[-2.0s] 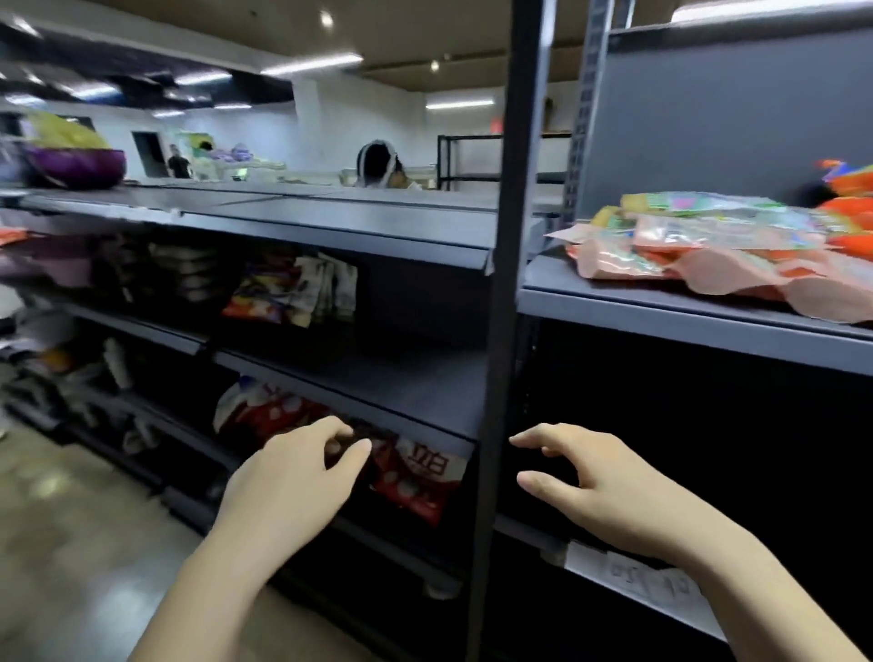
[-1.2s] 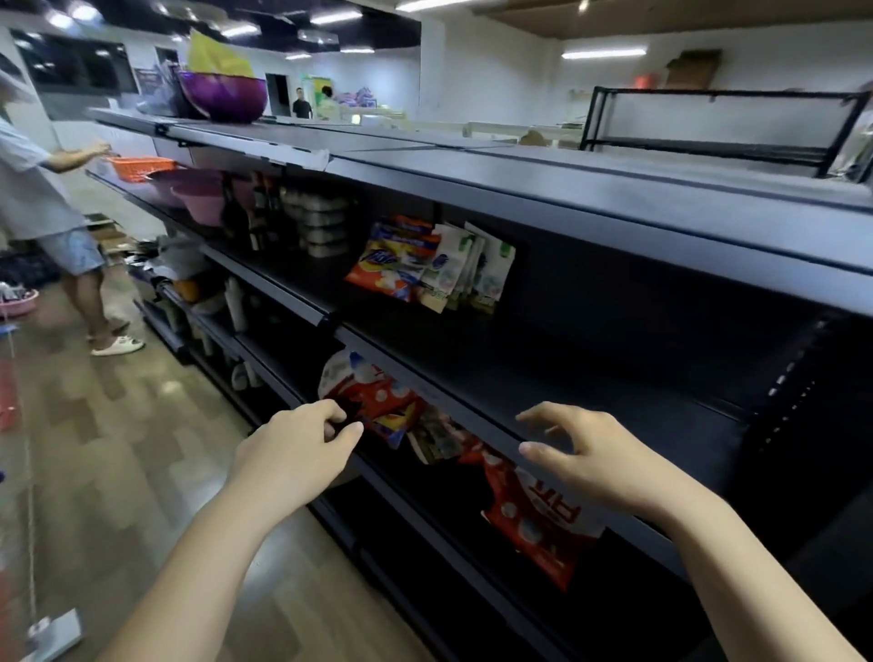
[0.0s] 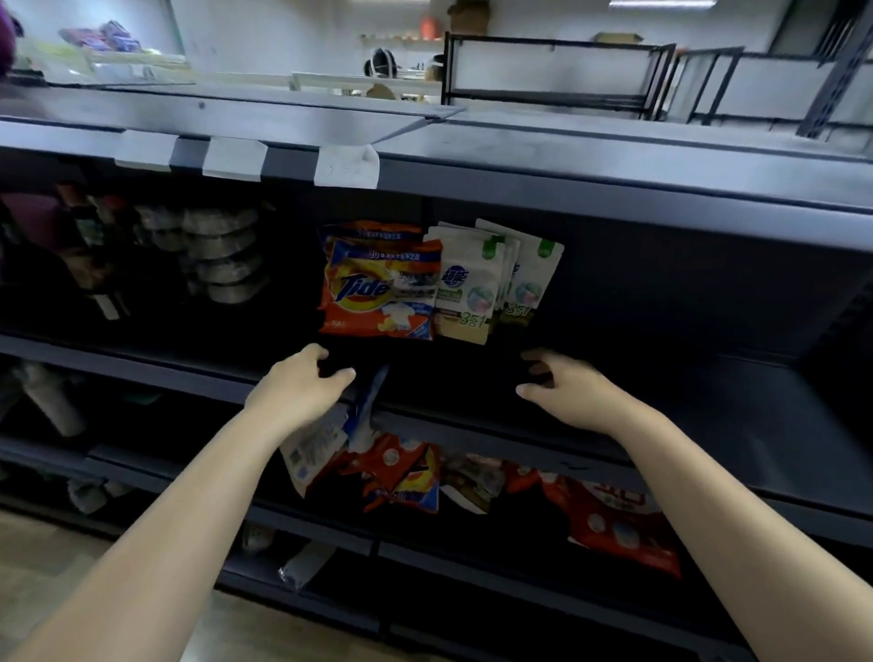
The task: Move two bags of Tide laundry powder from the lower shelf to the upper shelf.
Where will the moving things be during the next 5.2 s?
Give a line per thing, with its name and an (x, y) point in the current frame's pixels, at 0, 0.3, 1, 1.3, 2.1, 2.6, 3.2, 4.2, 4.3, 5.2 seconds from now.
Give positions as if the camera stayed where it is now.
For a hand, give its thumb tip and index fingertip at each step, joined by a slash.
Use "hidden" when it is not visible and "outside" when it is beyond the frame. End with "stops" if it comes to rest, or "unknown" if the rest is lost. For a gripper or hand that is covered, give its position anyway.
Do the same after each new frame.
orange Tide laundry powder bag: (381, 289) (381, 289) (378, 289) (375, 296) (364, 299) (347, 308) (301, 293) (287, 292) (287, 294) (353, 327)
orange Tide laundry powder bag: (374, 232) (374, 232) (374, 232) (374, 232) (374, 232) (374, 232) (374, 232) (373, 262) (368, 267) (442, 318)
white and green Chaoneng detergent pouch: (467, 287) (467, 287) (464, 287) (456, 286) (453, 298) (465, 304) (459, 303) (432, 284) stops
left hand: (354, 364)/(326, 347) (357, 329)/(349, 315) (359, 290)/(345, 291) (359, 313)/(354, 295) (330, 263)/(337, 259) (317, 288)/(321, 286) (282, 289)/(278, 283) (257, 296)/(249, 309) (258, 300)/(246, 314) (298, 271)/(303, 302)
right hand: (514, 382)/(519, 350) (490, 345)/(502, 320) (476, 297)/(489, 297) (470, 296)/(489, 290) (463, 326)/(473, 316) (477, 324)/(490, 314) (470, 342)/(491, 353) (361, 286)/(412, 269) (347, 292)/(379, 287) (455, 321)/(471, 303)

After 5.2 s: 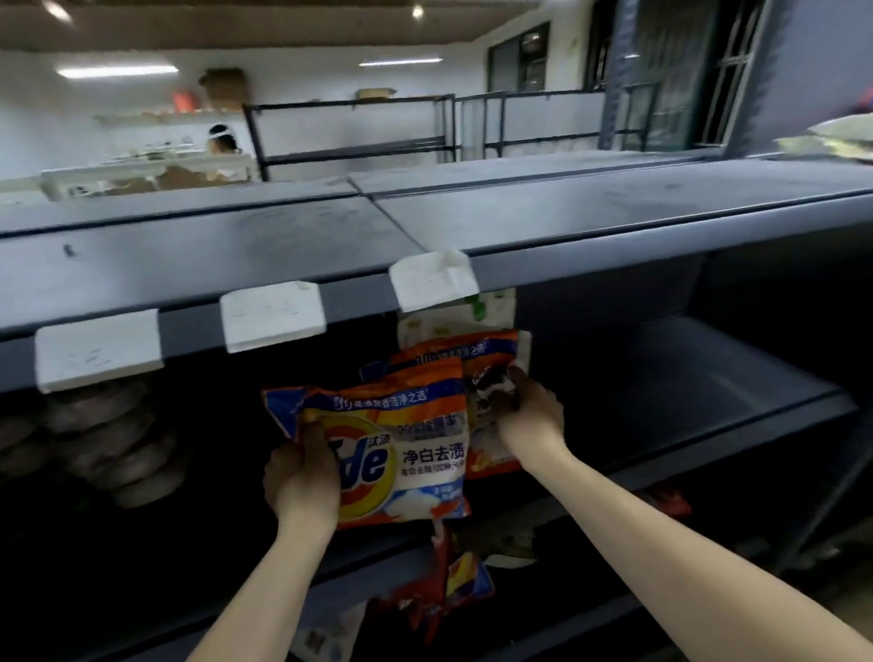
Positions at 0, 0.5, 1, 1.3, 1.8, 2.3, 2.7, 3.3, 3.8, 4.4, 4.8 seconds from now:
orange Tide laundry powder bag: (386, 448) (589, 411) outside outside outside outside outside outside outside stops
orange Tide laundry powder bag: (484, 393) (851, 386) outside outside outside outside outside outside outside outside outside
left hand: (298, 414)/(321, 450) (534, 376)/(554, 413) outside outside outside outside outside outside outside outside outside
right hand: (496, 391)/(495, 365) outside/(872, 399) outside outside outside outside outside outside outside outside outside

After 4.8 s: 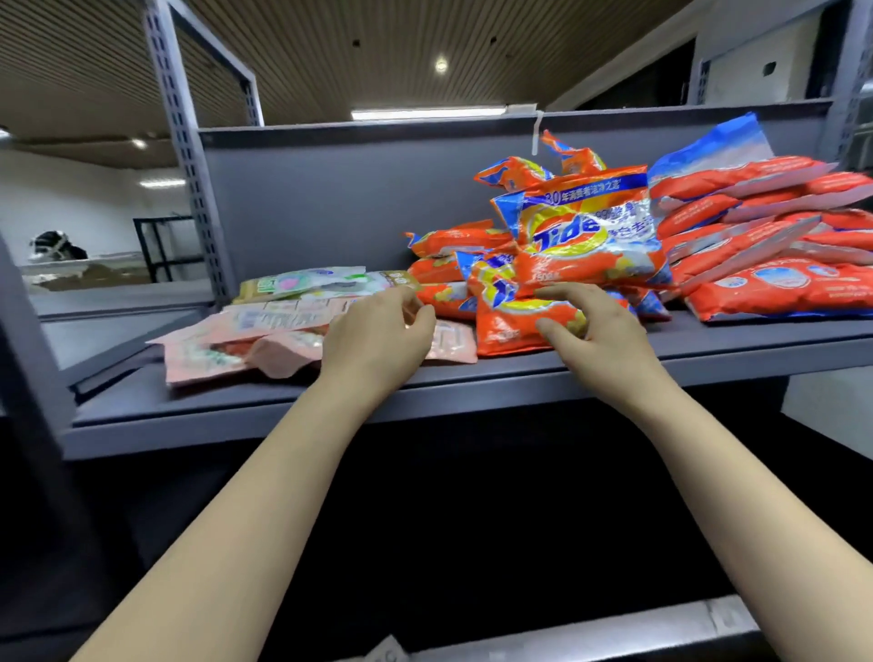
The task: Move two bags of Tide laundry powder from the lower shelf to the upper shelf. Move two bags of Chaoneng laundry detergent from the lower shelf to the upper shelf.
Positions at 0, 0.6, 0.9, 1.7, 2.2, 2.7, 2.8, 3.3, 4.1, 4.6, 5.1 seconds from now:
left hand: (425, 303)/(421, 316) (39, 530)/(60, 519) outside outside outside outside outside outside outside outside outside
right hand: (539, 317)/(534, 289) (217, 547)/(217, 497) outside/(43, 597) outside outside outside outside outside outside outside outside

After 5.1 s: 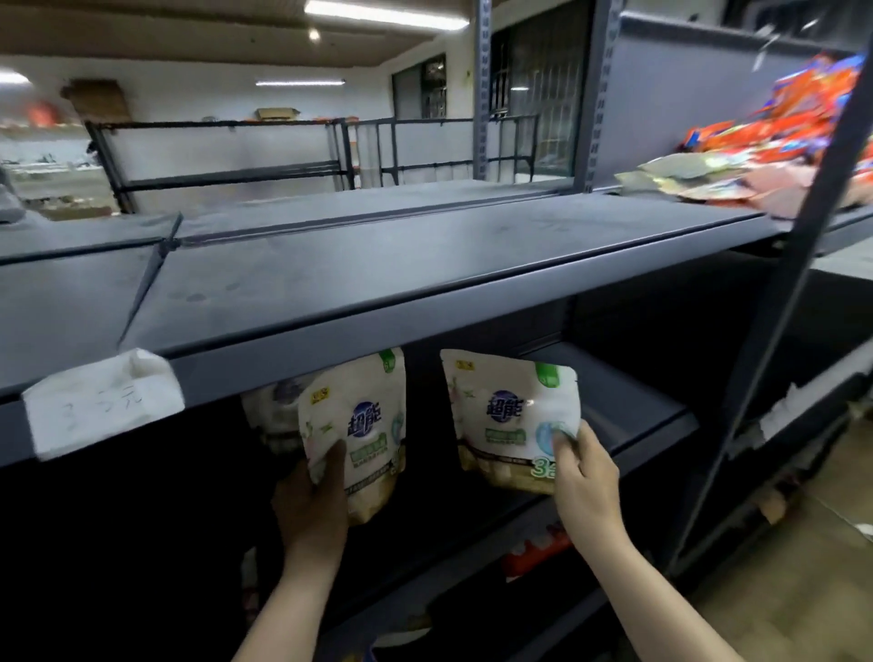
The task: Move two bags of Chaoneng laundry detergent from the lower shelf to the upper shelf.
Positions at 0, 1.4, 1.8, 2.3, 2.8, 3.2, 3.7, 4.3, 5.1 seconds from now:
white and green Chaoneng detergent pouch: (511, 420) outside outside outside (720, 158) (732, 156) (741, 161) (748, 159) (748, 159)
white and green Chaoneng detergent pouch: (355, 434) outside outside outside (820, 125) (693, 102) (704, 145) (697, 146) (697, 146)
left hand: (338, 444)/(338, 435) outside outside outside outside/(845, 111) (723, 104)/(700, 100) (730, 140)/(708, 156) (847, 144)/(822, 150) outside/(854, 367)
right hand: (559, 437)/(543, 444) outside outside outside (757, 141)/(740, 141) (771, 161)/(749, 165) (785, 158)/(759, 154) (860, 158)/(842, 148) outside

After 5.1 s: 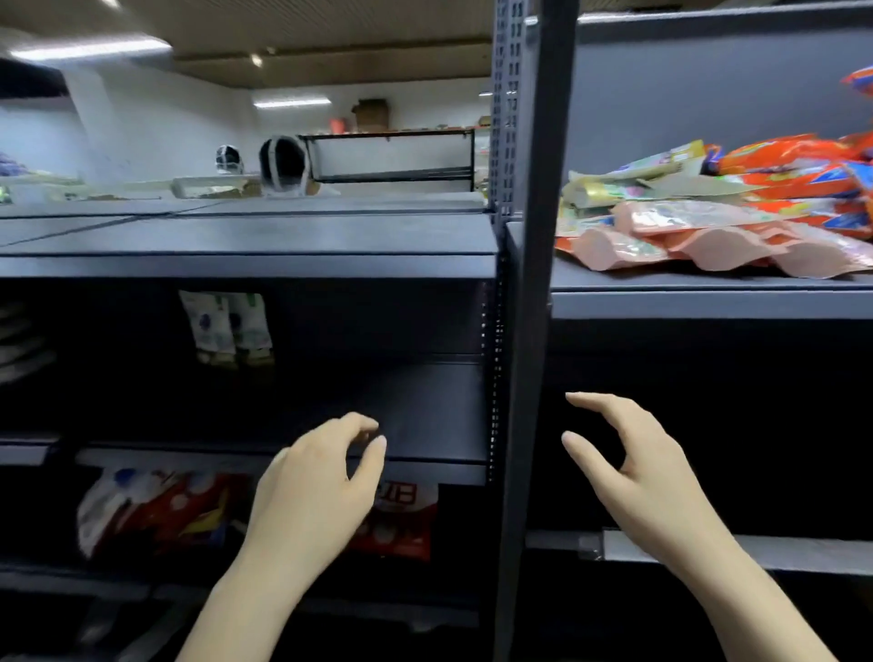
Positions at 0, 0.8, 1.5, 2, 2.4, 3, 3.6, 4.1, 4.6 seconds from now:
white and green Chaoneng detergent pouch: (209, 328) (209, 328) (209, 328) (209, 328) (208, 327) (210, 336) (201, 344) (206, 353) (257, 390)
white and green Chaoneng detergent pouch: (251, 329) (251, 329) (251, 329) (251, 329) (257, 326) (260, 334) (294, 340) (326, 352) (379, 399)
left hand: (381, 434)/(382, 421) (168, 460)/(175, 455) (169, 392)/(172, 389) (172, 345)/(178, 349) (196, 329)/(201, 329) (203, 342)/(208, 336) (193, 344)/(196, 337) (199, 347)/(199, 342) (245, 380)/(249, 374)
right hand: (565, 437)/(559, 391) (317, 454)/(322, 432) (278, 381)/(287, 366) (245, 357)/(273, 343) (250, 330)/(282, 317) (258, 337)/(274, 338) (315, 333)/(319, 335) (357, 352)/(352, 366) (414, 412)/(410, 421)

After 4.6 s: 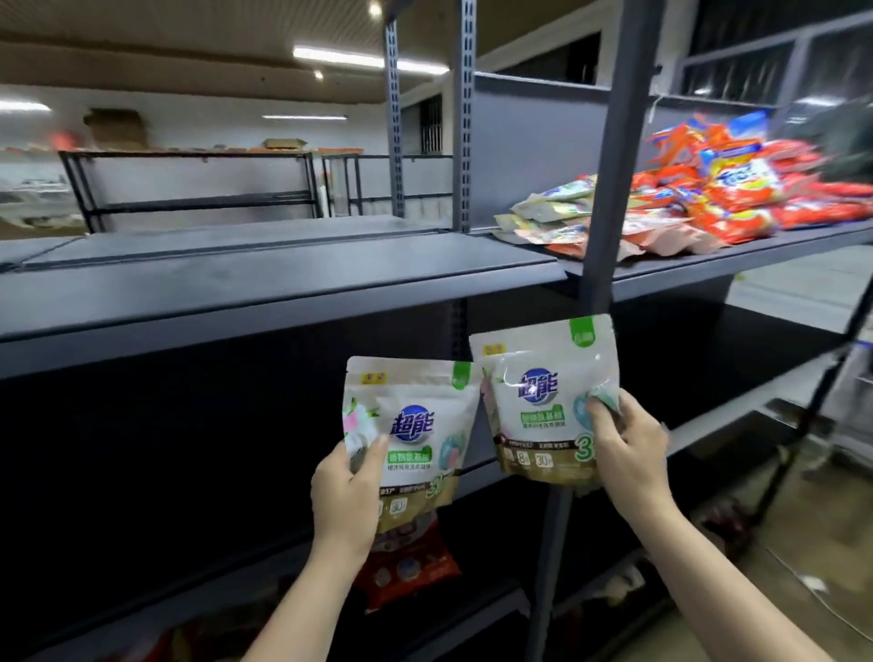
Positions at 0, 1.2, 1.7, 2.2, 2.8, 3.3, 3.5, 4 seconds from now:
white and green Chaoneng detergent pouch: (412, 440) (750, 206) (655, 125) (573, 175) (594, 185) (597, 185) (598, 185) (620, 181)
white and green Chaoneng detergent pouch: (548, 401) (846, 249) (785, 198) (716, 177) (668, 122) (579, 176) (577, 180) (576, 185)
left hand: (384, 436)/(393, 426) (735, 204)/(740, 222) (649, 125)/(620, 122) (568, 158)/(529, 159) (604, 177)/(585, 176) (594, 174)/(588, 174) (597, 182)/(587, 182) (619, 175)/(605, 168)
right hand: (591, 399)/(584, 410) outside (846, 188)/(841, 190) (768, 168)/(765, 166) (720, 122)/(711, 127) (642, 177)/(630, 168) (640, 194)/(621, 181) (664, 185)/(651, 178)

